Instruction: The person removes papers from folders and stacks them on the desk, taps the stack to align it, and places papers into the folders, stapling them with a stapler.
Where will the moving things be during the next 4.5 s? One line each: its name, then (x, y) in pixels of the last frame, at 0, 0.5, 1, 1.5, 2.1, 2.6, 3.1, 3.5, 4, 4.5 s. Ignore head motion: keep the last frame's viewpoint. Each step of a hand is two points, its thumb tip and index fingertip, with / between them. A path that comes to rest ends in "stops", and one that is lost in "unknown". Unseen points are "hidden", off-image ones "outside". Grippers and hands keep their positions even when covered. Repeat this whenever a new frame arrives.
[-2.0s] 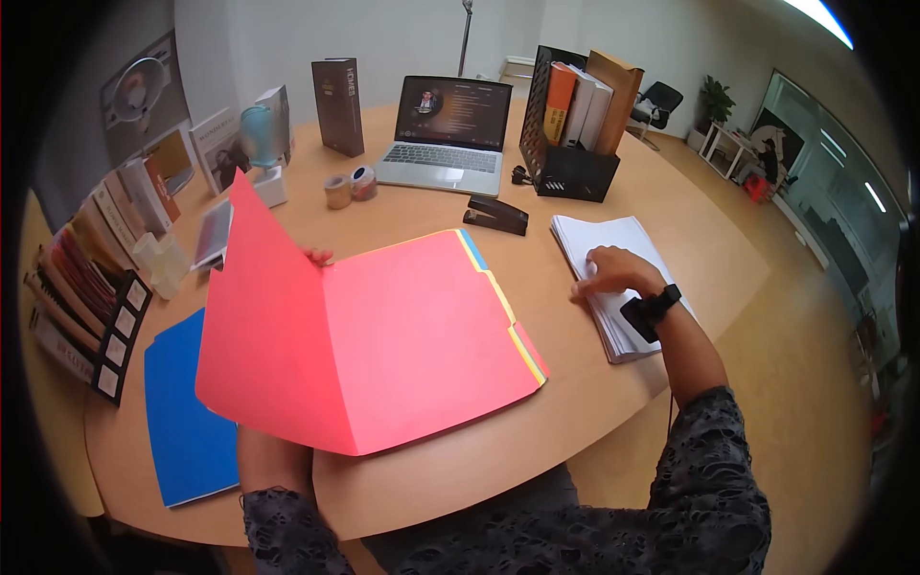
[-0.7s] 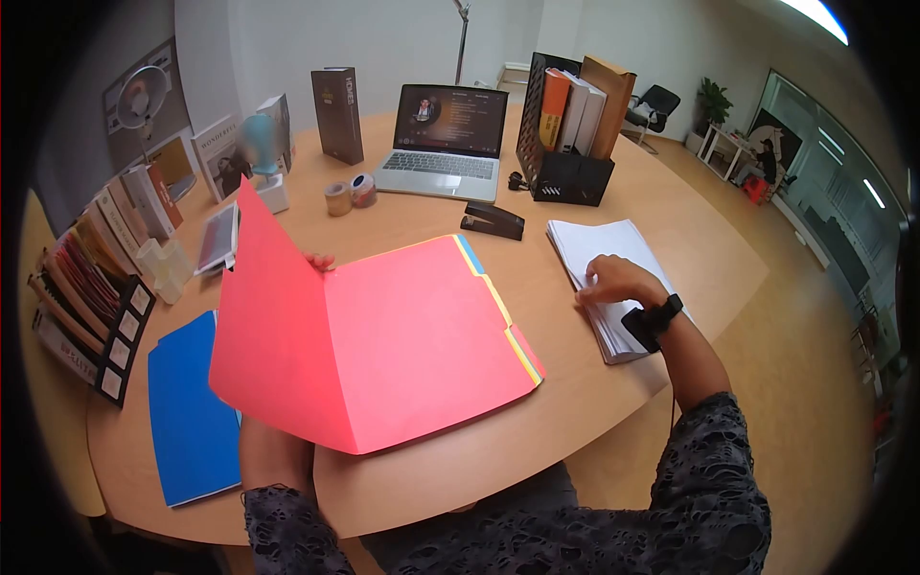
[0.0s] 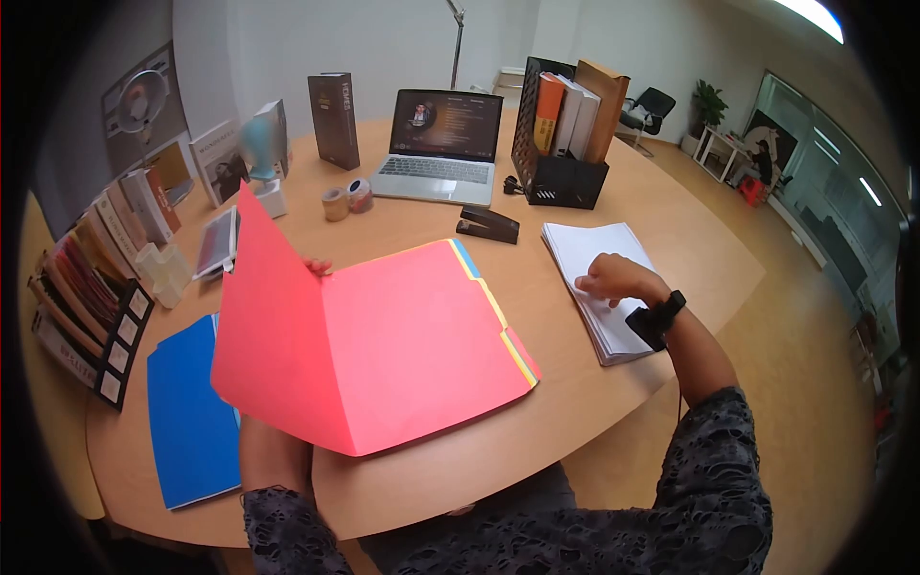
white paper sheets: hidden hidden hidden (608, 277) (606, 267) (461, 283) (428, 336) (416, 338) stops
right hand: (586, 291)/(603, 293) (581, 297)/(602, 290) (588, 296)/(597, 286) (594, 285)/(584, 263) (610, 244)/(606, 239) (494, 209)/(488, 179) (468, 290)/(462, 279) (461, 297)/(452, 284) (458, 293)/(462, 298) (457, 294)/(462, 298)

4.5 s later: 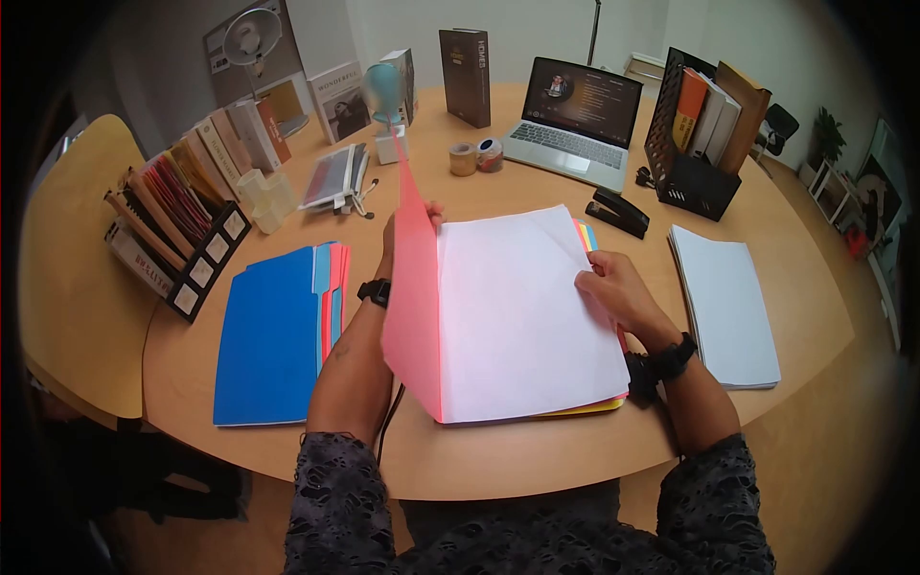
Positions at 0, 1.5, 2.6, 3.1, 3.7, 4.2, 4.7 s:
black stapler: (618, 211) (618, 211) (618, 211) (618, 211) (616, 213) (545, 185) (514, 202)
left hand: (396, 198)/(428, 206) (421, 199)/(437, 205) (416, 193)/(435, 200) (423, 190)/(436, 195) (418, 233)/(426, 235) (419, 199)/(434, 203) (424, 192)/(436, 201)
right hand: (581, 279)/(584, 284) (592, 287)/(594, 275) (508, 243)/(502, 217) (499, 239)/(495, 225) (620, 200)/(623, 190) (564, 188)/(550, 176) (536, 201)/(516, 195)

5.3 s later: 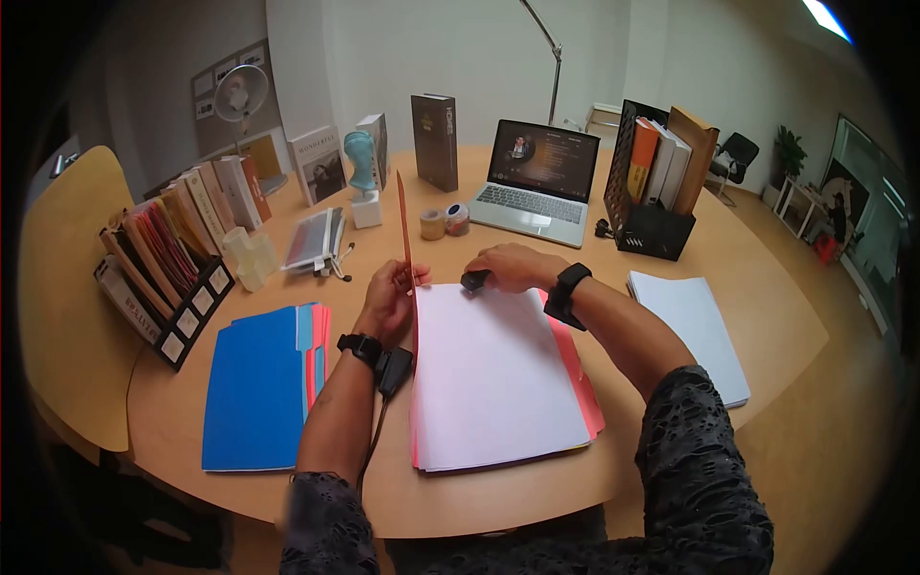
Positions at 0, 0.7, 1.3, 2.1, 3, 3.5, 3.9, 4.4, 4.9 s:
red folder: (414, 352) (415, 351) (488, 369) (495, 338) (262, 385) stops
yellow folder: (562, 445) (562, 445) (562, 445) (562, 445) (562, 445) (562, 445) (500, 363) (492, 360) (459, 369)
black stapler: (476, 279) (482, 265) (573, 267) (586, 269) stops
left hand: (401, 261)/(418, 266) (405, 262)/(415, 265) (416, 278)/(421, 267) (415, 298)/(422, 290) (199, 347)/(203, 350) (444, 279)/(447, 267) (449, 291)/(454, 285) (423, 287)/(436, 265) (396, 280)/(407, 280)
right hand: (495, 280)/(472, 276) (499, 266)/(483, 261) (586, 258)/(582, 253) (554, 278)/(549, 279) (589, 282)/(574, 293) (585, 286)/(571, 295) (555, 281)/(555, 274) (502, 251)/(499, 255) (646, 336)/(668, 319)

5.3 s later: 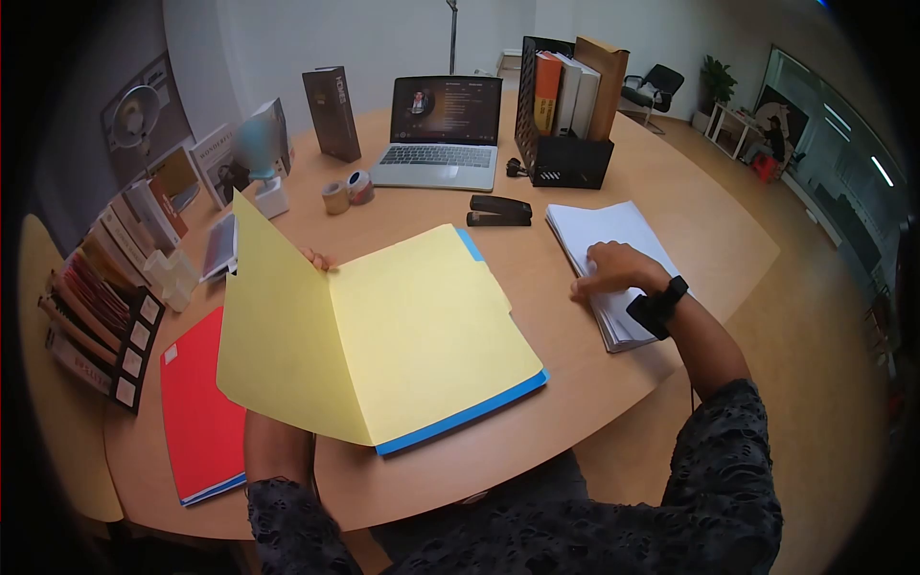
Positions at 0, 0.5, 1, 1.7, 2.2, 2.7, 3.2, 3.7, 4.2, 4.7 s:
yellow folder: (377, 341) (376, 340) (367, 343) (316, 350) stops
white paper sheets: hidden (605, 263) (554, 168) (428, 320) (424, 327) (419, 330) stops
left hand: (294, 273)/(308, 262) (290, 278)/(303, 264) (289, 267)/(305, 255) (293, 268)/(305, 257) (303, 262)/(309, 251) (299, 258)/(307, 249) (304, 253)/(313, 249) stops
right hand: (578, 291)/(598, 267) (601, 268)/(606, 263) (576, 144)/(558, 143) (475, 279)/(473, 287) (474, 283)/(483, 294) (473, 289)/(482, 301) (473, 295)/(486, 302) stops

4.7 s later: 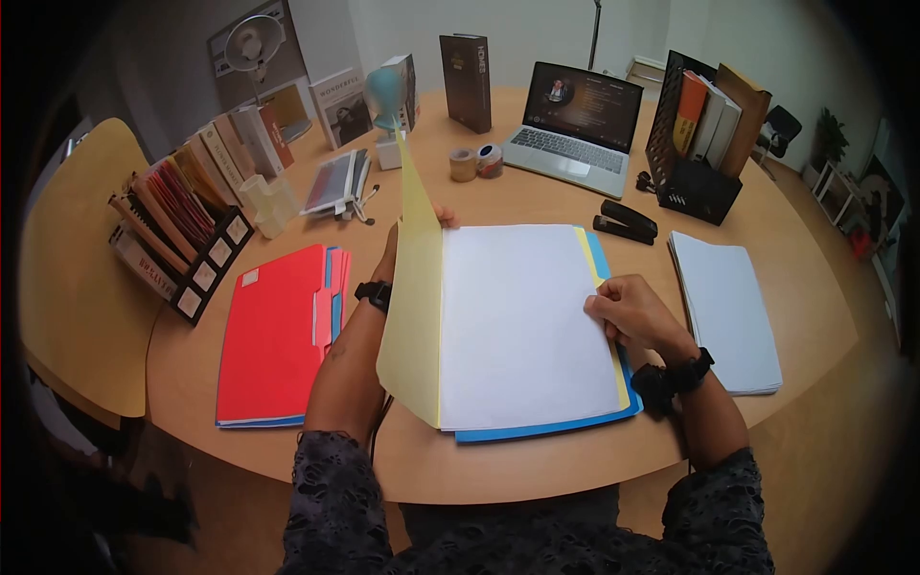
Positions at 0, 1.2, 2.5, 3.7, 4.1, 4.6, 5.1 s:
yellow folder: (423, 316) (429, 313) (457, 307) (527, 322) (533, 313) (493, 289) (267, 331)
black stapler: (625, 223) (610, 216) (514, 233) (597, 210) (620, 214) stops
left hand: (427, 210)/(440, 214) (431, 207)/(441, 213) (444, 214)/(451, 216) (451, 220)/(457, 208) (449, 200)/(456, 188) (409, 248)/(423, 238) (213, 316)/(223, 310)
right hand: (592, 303)/(599, 314) (619, 214)/(611, 205) (534, 231)/(514, 228) (603, 195)/(610, 179) (591, 251)/(593, 256) (616, 236)/(609, 237) (608, 253)/(603, 257)

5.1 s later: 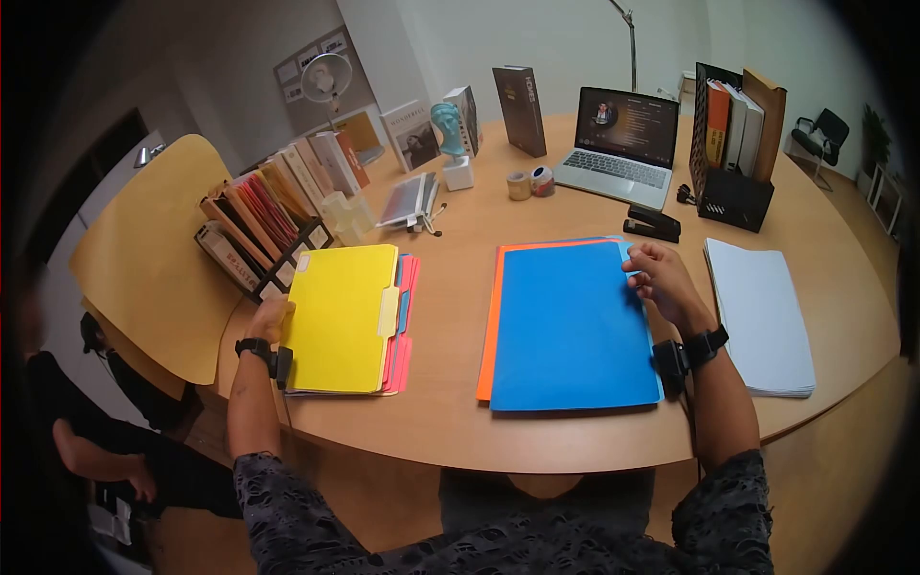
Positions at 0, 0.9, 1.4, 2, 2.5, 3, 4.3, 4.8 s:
blue folder: (572, 328) (577, 329) (568, 319) (553, 325) (513, 320) (509, 320) (511, 312) (522, 316)
left hand: (294, 304)/(303, 300) (532, 277)/(535, 249) (526, 262)/(527, 229) (479, 229)/(486, 223) (469, 232)/(482, 227) (475, 129)/(486, 127) (476, 173)/(489, 172) (486, 186)/(499, 186)
right hand: (633, 252)/(630, 257) (643, 252)/(644, 248) (606, 250)/(607, 235) (674, 225)/(688, 222) (709, 311)/(731, 294) (717, 304)/(735, 295) (755, 282)/(749, 269) (747, 291)/(746, 263)

